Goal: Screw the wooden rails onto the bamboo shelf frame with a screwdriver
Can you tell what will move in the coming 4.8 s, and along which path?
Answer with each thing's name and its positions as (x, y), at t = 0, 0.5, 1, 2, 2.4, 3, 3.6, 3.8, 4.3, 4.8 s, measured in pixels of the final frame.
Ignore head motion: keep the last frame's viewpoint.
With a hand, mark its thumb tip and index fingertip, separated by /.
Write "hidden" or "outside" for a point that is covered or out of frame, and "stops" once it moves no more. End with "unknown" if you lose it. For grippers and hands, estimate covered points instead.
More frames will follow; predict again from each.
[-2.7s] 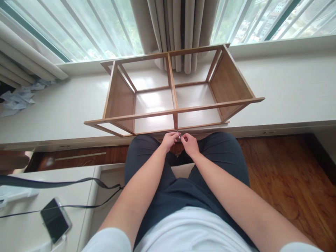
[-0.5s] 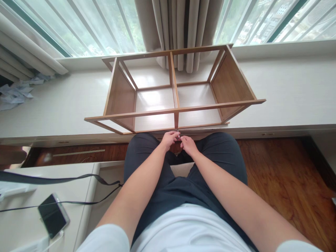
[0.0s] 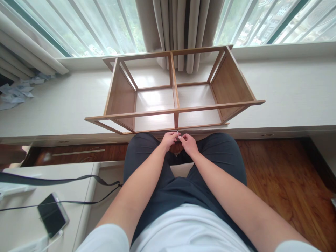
right hand: (180, 137)/(181, 141) (179, 138)/(180, 141) (178, 140)/(176, 141) (179, 142)/(178, 143) (178, 147)/(178, 148) (179, 142)/(177, 145) (179, 141)/(175, 143) stops

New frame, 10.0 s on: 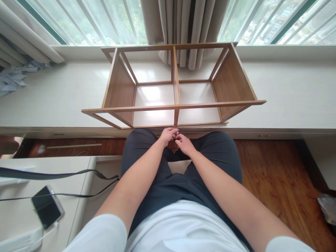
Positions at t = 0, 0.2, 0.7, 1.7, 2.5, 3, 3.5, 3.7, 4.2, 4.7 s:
right hand: (177, 141)/(175, 140) (177, 142)/(175, 141) (177, 142)/(176, 142) (179, 139)/(179, 137) (178, 135)/(175, 138) stops

